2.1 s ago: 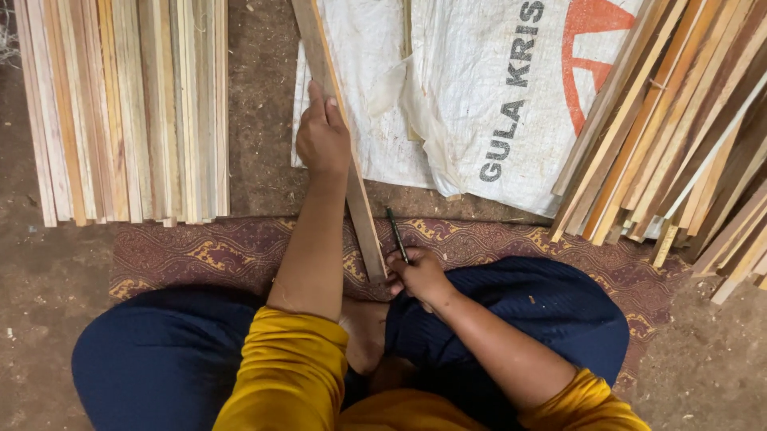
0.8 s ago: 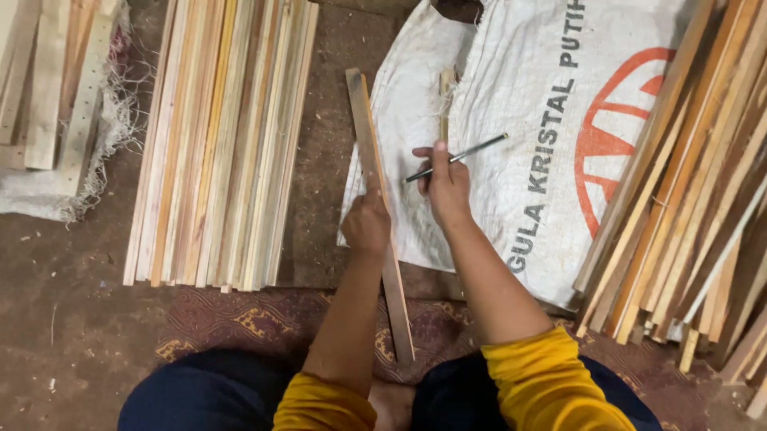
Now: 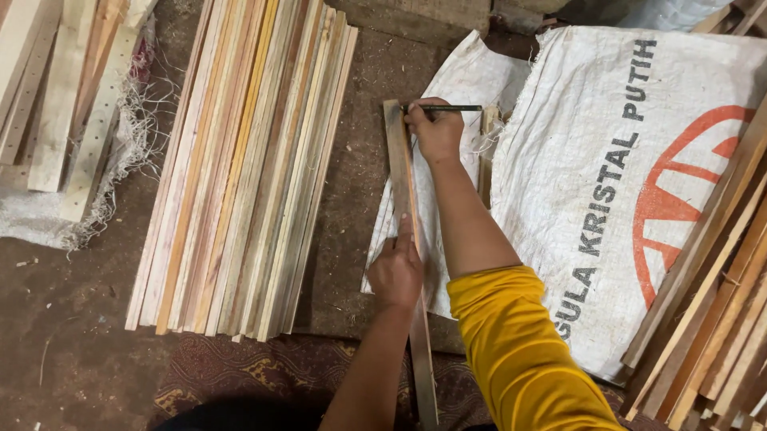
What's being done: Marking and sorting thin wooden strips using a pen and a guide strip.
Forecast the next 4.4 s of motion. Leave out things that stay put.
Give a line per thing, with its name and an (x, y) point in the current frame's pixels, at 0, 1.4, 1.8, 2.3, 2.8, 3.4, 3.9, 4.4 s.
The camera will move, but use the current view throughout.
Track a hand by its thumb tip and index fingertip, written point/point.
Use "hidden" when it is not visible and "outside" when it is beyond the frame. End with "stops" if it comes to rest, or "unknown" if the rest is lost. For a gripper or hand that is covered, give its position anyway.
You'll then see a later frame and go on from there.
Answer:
dark green pen: (443, 108) (472, 360) outside (490, 411) (443, 390) (492, 403) (487, 340) (301, 115)
flat brown guide strip: (409, 251) (409, 250) (408, 258) (409, 260) (406, 255) (413, 237) stops
thin light wooden strip: (418, 251) (420, 251) (419, 259) (420, 261) (422, 261) (445, 289) (417, 292) (262, 161)
left hand: (409, 243)/(407, 214) (411, 241)/(409, 219) (407, 240)/(409, 223) (409, 236)/(408, 216) (405, 239)/(407, 217) (420, 284)/(420, 264) (405, 387)/(397, 357) (255, 328)/(228, 297)
right hand: (413, 107)/(414, 107) (437, 348)/(437, 346) (444, 425)/(443, 426) (461, 416)/(457, 415) (424, 415)/(438, 410) outside/(446, 425) (452, 358)/(438, 355) (264, 156)/(276, 158)

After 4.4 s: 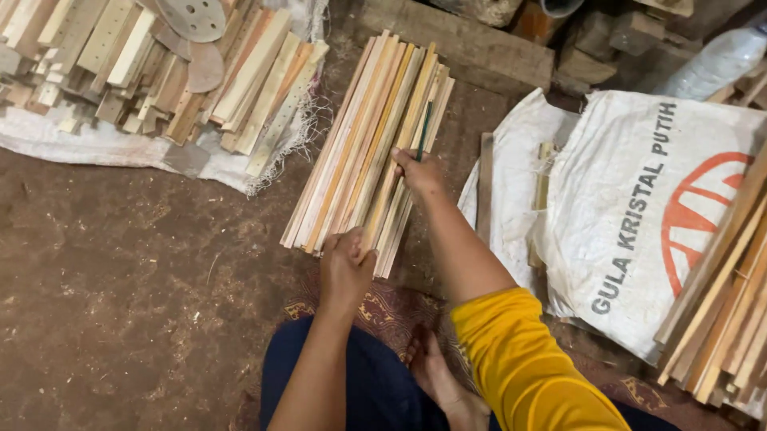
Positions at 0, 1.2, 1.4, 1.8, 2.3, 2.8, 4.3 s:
dark green pen: (424, 132) (378, 110) (378, 115) (459, 260) (662, 330) (681, 312) (498, 322)
flat brown guide strip: (484, 221) (484, 221) (484, 221) (484, 221) (461, 256) (453, 249) (451, 247)
thin light wooden strip: (401, 150) (364, 148) (363, 146) hidden hidden hidden hidden
thin light wooden strip: hidden hidden hidden hidden (721, 236) (737, 229) (491, 263)
left hand: (373, 254)/(360, 230) (333, 224)/(316, 205) (340, 222)/(315, 199) (350, 234)/(321, 202) (475, 301)/(460, 277) (470, 296)/(453, 268) (464, 284)/(455, 275)
right hand: (395, 153)/(398, 158) (363, 135)/(372, 135) (362, 137)/(368, 136) (450, 269)/(442, 256) (635, 338)/(664, 346) (661, 334)/(681, 333) (486, 336)/(489, 347)

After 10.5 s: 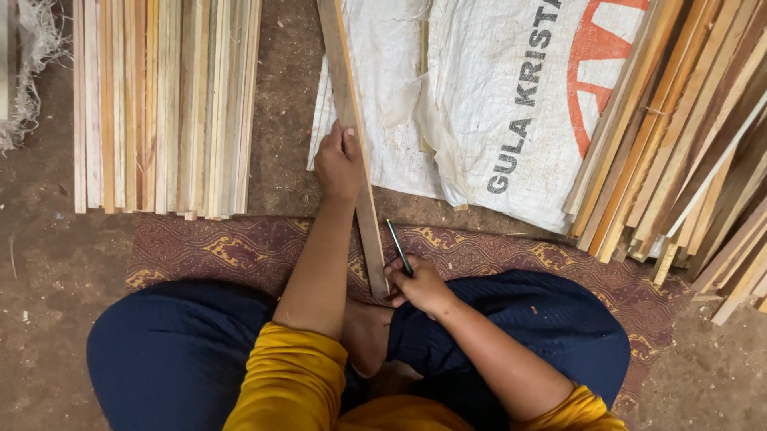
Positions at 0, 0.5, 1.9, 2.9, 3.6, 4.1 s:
dark green pen: (399, 248) (397, 248) (402, 246) outside outside (389, 114)
right hand: (390, 273)/(388, 272) (387, 273)/(386, 274) (386, 273)/(389, 273) outside outside (357, 117)/(357, 118)

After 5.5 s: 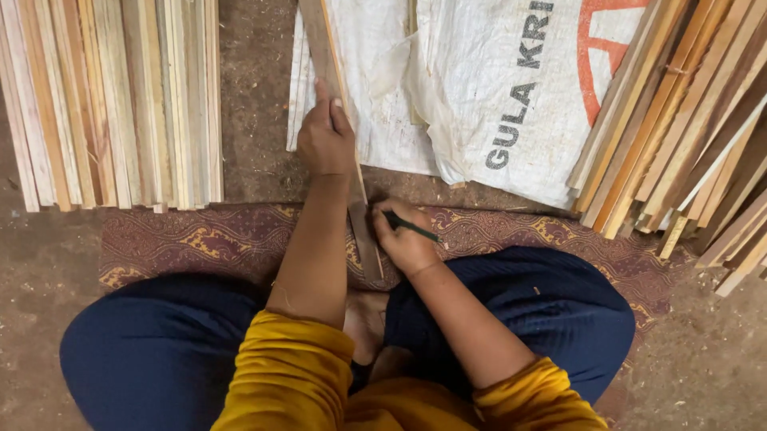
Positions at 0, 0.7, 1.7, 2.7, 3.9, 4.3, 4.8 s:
dark green pen: (411, 226) (418, 276) (417, 231) outside (458, 96) (577, 113) (475, 171)
flat brown guide strip: (339, 126) (344, 124) (311, 97) (311, 97) (311, 97) (315, 98) (305, 95)
thin light wooden strip: (351, 126) (355, 124) (337, 127) outside hidden hidden hidden
left hand: (334, 105)/(320, 81) (336, 101)/(323, 78) (365, 210)/(347, 190) (102, 137)/(86, 126) (292, 136)/(287, 119) (344, 152)/(309, 123) (323, 135)/(322, 138)
right hand: (374, 213)/(372, 212) (392, 279)/(391, 278) (382, 254)/(386, 258) outside (447, 112)/(456, 105) (573, 136)/(597, 125) (458, 174)/(465, 171)

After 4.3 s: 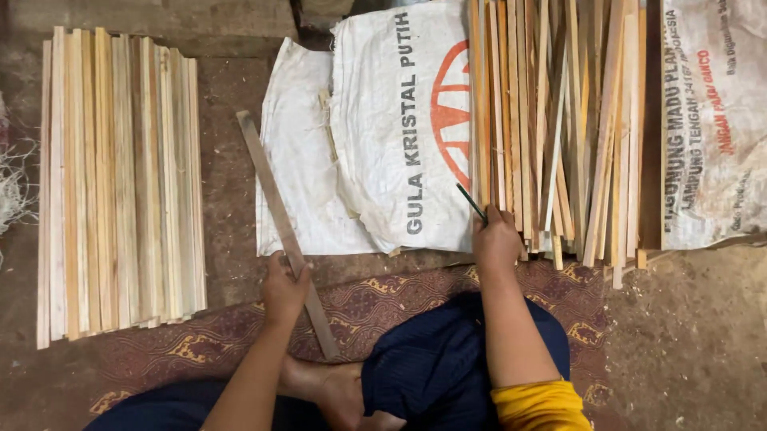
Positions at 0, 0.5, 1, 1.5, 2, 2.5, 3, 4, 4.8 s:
dark green pen: (472, 204) (407, 258) (357, 286) (362, 282) (348, 291) (343, 306) (340, 304) (353, 294) (357, 297)
flat brown guide strip: (286, 236) (278, 236) (276, 235) (274, 230) (284, 225) (285, 210) (292, 219) (296, 223) (298, 225)
thin orange-tan wooden strip: (483, 108) (371, 142) (313, 226) (311, 224) (304, 222) (300, 215) (300, 217) stops
left hand: (312, 268)/(283, 254) (293, 259)/(294, 262) (290, 257)/(295, 263) (287, 256)/(296, 262) (298, 254)/(302, 255) (283, 203)/(291, 214) (276, 181)/(273, 182) (278, 190)/(273, 186) (280, 193)/(271, 189)
right hand: (476, 219)/(489, 208) (395, 263)/(400, 260) (351, 305)/(360, 301) (354, 309)/(358, 301) (342, 304)/(355, 310) (342, 334)/(348, 332) (339, 327)/(348, 328) (353, 305)/(365, 317) (355, 314)/(354, 322)

